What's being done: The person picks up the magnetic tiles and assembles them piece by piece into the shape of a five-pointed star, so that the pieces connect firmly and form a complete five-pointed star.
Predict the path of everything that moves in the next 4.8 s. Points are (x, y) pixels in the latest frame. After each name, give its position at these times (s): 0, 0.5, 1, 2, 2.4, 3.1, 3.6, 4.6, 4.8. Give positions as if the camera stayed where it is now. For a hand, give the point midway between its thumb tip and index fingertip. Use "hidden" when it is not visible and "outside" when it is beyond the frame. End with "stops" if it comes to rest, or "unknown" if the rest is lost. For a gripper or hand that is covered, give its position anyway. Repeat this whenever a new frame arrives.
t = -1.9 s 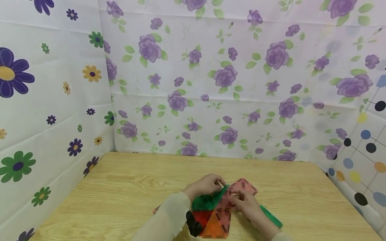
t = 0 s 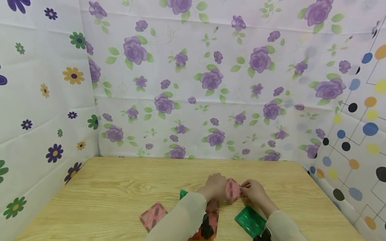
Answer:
pink magnetic tile pair: (232, 191) (235, 180) (233, 181) (226, 209) (223, 218) (219, 223) (218, 222) (210, 216) (210, 216)
left hand: (224, 192) (230, 182) (219, 175) (214, 213) (213, 226) (214, 231) (213, 230) (243, 219) (247, 219)
right hand: (237, 187) (240, 175) (237, 171) (225, 192) (219, 200) (216, 205) (215, 207) (241, 196) (249, 200)

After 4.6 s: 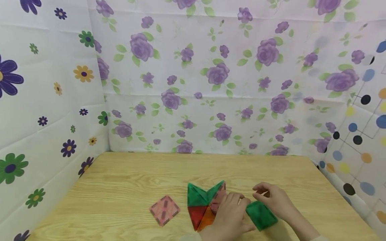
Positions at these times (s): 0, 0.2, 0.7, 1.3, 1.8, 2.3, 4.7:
green magnetic tile pair: (261, 215) (261, 215) (264, 213) (266, 214) (267, 210) (267, 202) (209, 229)
left hand: (250, 213) (254, 213) (256, 216) (257, 214) (259, 210) (253, 190) unknown
right hand: (248, 191) (256, 194) (266, 209) (266, 209) (269, 202) (270, 193) (218, 225)

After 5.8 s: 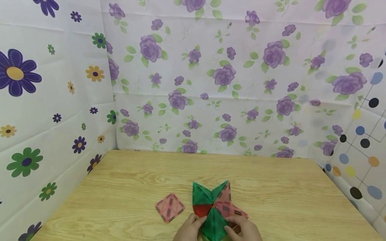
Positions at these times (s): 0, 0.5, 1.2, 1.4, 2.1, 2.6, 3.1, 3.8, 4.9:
pink magnetic tile pair: (169, 208) (169, 208) (169, 208) (173, 208) (170, 209) (168, 208) (169, 208) (174, 195) (185, 197)
left hand: (206, 223) (207, 221) (182, 198) (176, 196) (168, 204) (168, 207) (169, 208) (173, 194) (175, 198)
right hand: (221, 221) (219, 225) (208, 199) (198, 193) (179, 195) (177, 203) (177, 201) (179, 185) (182, 183)

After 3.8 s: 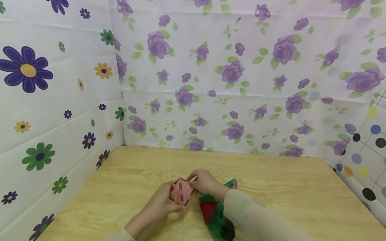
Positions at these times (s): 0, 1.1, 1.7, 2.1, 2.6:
pink magnetic tile pair: (181, 192) (193, 195) (196, 202) (198, 206) hidden
left hand: (180, 191) (182, 195) (185, 207) (187, 211) unknown
right hand: (186, 182) (189, 180) (190, 188) (189, 192) unknown

